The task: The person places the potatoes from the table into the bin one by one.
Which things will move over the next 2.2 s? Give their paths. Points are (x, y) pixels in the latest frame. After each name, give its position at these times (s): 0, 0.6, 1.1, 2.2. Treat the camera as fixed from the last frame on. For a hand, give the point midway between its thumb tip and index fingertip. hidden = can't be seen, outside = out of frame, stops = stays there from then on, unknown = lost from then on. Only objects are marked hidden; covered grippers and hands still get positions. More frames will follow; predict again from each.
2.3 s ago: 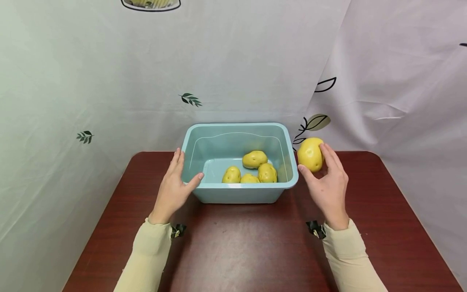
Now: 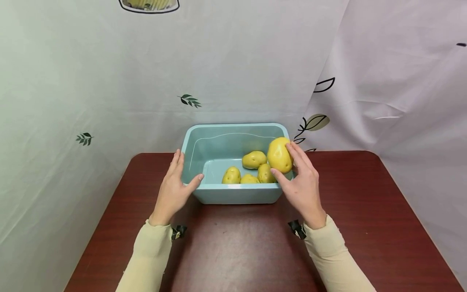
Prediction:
yellow potato: (280, 155) (274, 155) (269, 157) (268, 171)
right hand: (277, 157) (270, 158) (265, 158) (260, 161)

